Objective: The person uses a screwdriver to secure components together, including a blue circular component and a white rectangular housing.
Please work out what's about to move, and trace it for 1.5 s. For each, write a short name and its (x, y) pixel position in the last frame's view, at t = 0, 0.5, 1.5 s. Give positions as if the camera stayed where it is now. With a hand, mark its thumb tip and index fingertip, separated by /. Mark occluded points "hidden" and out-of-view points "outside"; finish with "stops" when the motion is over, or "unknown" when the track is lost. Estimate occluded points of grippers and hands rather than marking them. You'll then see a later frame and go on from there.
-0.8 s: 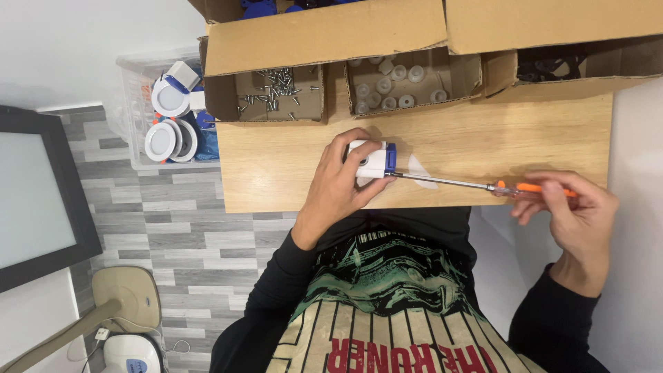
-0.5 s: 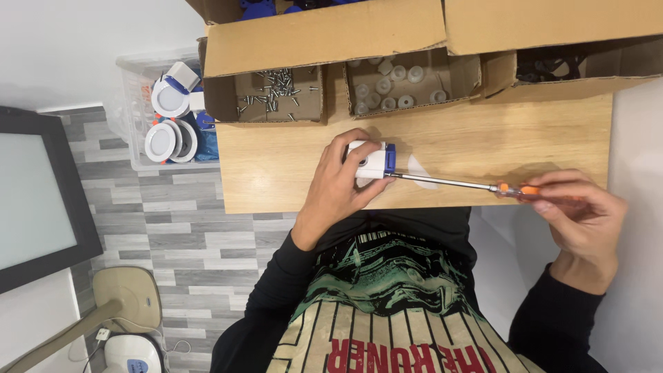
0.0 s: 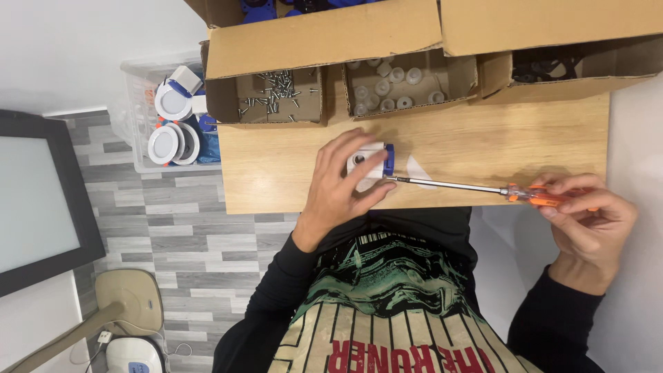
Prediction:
orange-handled screwdriver: (511, 192) (520, 193) (530, 200)
left hand: (396, 185)/(383, 152) (354, 161)/(346, 158) (390, 183)/(375, 143)
right hand: (542, 212)/(560, 213) (553, 212)/(574, 212) (601, 206)/(586, 191)

